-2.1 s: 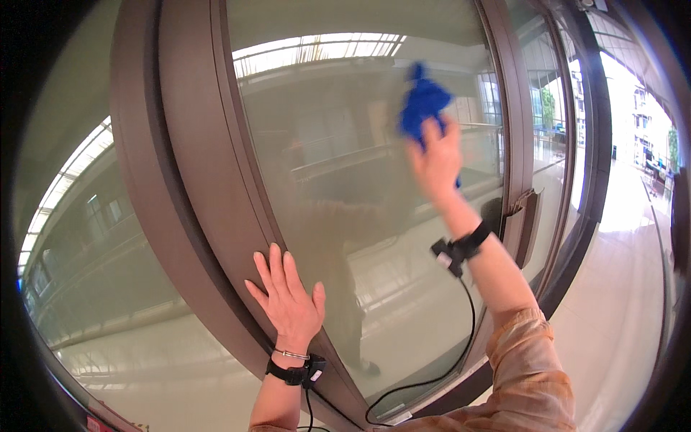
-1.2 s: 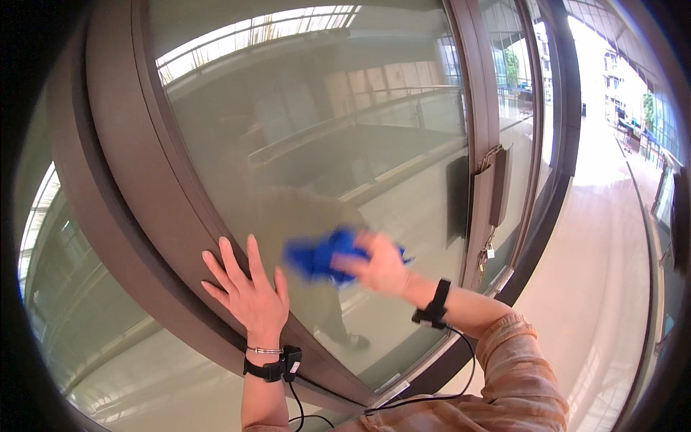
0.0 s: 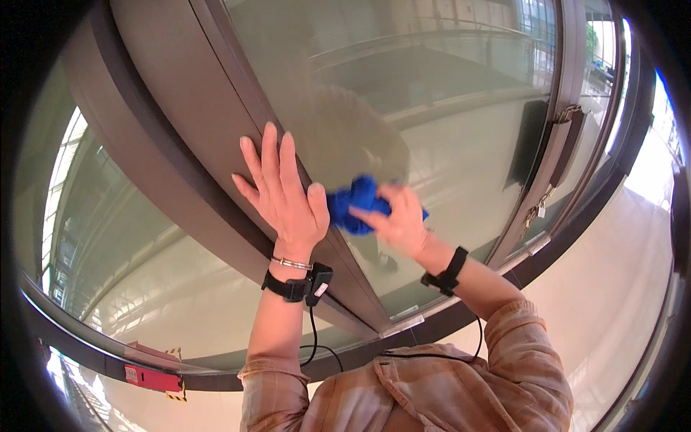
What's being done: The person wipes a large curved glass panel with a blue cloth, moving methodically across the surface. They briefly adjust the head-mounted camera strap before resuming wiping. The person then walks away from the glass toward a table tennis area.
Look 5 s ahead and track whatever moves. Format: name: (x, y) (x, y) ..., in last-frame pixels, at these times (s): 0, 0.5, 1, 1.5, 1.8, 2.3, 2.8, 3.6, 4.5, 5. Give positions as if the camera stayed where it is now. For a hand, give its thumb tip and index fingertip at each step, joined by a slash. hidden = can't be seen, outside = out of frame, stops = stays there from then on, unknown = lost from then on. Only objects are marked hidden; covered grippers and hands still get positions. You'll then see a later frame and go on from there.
blue cloth: (357, 205) (410, 129) (434, 194) (439, 246) (414, 207) (482, 246) (479, 244) (369, 268) (463, 254) (477, 245)
left hand: (312, 178)/(283, 133) (325, 187)/(293, 145) (334, 212)/(310, 181) (333, 210)/(309, 182) (328, 212)/(306, 184) (337, 230)/(322, 205) (331, 234)/(315, 210) (333, 234)/(320, 209) (334, 235)/(321, 211) (329, 236)/(311, 212)
right hand: (374, 218)/(360, 209) (401, 178)/(397, 154) (421, 226)/(427, 209) (435, 258)/(444, 245) (426, 223)/(427, 208) (488, 227)/(492, 232) (487, 230)/(492, 237) (384, 268)/(390, 262) (468, 244)/(472, 250) (474, 243)/(489, 240)

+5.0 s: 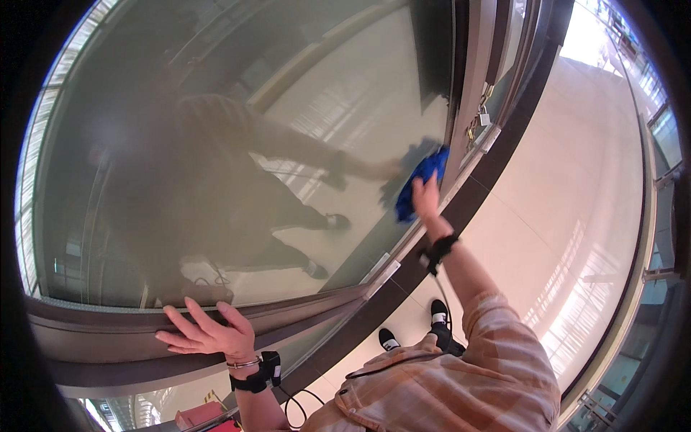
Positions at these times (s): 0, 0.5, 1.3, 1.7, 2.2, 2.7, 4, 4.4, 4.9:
blue cloth: (422, 179) (323, 307) (348, 160) (268, 181) (260, 81) (367, 228) (528, 146) (603, 165) (609, 136)
left hand: (218, 299)/(182, 291) (215, 305)/(181, 299) (221, 291)/(196, 277) (223, 288)/(199, 273) (223, 288)/(197, 273) (218, 292)/(194, 275) (544, 127)/(550, 120) (588, 143)/(583, 137) (611, 126)/(608, 120)
right hand: (417, 179)/(434, 168) (327, 290)/(324, 298) (358, 185)/(362, 156) (309, 200)/(291, 171) (278, 148)/(277, 105) (375, 252)/(373, 230) (512, 144)/(509, 138) (617, 161)/(599, 153) (616, 136)/(606, 140)

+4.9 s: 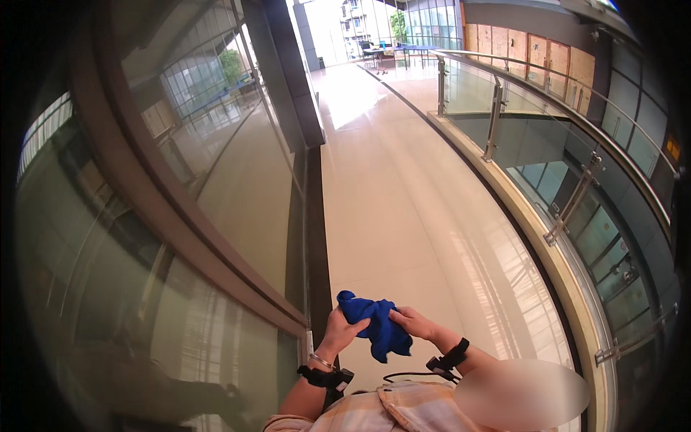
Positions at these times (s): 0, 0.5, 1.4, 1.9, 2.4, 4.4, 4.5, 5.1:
blue cloth: (377, 324) (371, 222) (368, 140) (355, 107) (352, 92) (357, 71) (357, 70) (350, 66)
left hand: (369, 318)/(361, 306) (358, 210)/(352, 207) (357, 130)/(354, 133) (353, 102)/(351, 104) (346, 89)/(345, 90) (354, 68)/(353, 68) (353, 68)/(353, 68) (346, 64)/(345, 65)
right hand: (387, 310)/(381, 318) (379, 211)/(378, 224) (376, 137)/(374, 144) (386, 144)/(387, 149) (376, 123)/(377, 126) (359, 72)/(359, 74) (359, 72)/(359, 73) (353, 66)/(352, 68)

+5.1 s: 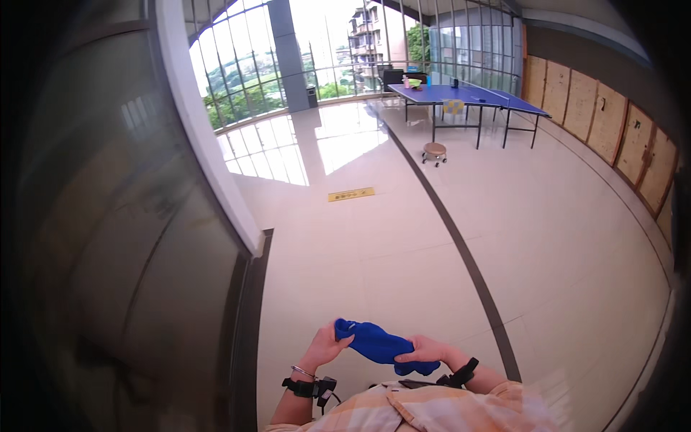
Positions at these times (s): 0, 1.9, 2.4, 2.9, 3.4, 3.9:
blue cloth: (380, 345) (377, 125) (376, 113) (379, 103) (380, 97) (400, 92)
left hand: (354, 332)/(349, 326) (364, 121)/(364, 122) (366, 110)/(366, 110) (371, 102)/(371, 102) (370, 96)/(371, 97) (381, 93)/(381, 94)
right hand: (397, 358)/(392, 351) (381, 125)/(379, 128) (380, 110)/(378, 113) (383, 101)/(381, 103) (382, 93)/(381, 95) (404, 89)/(404, 90)

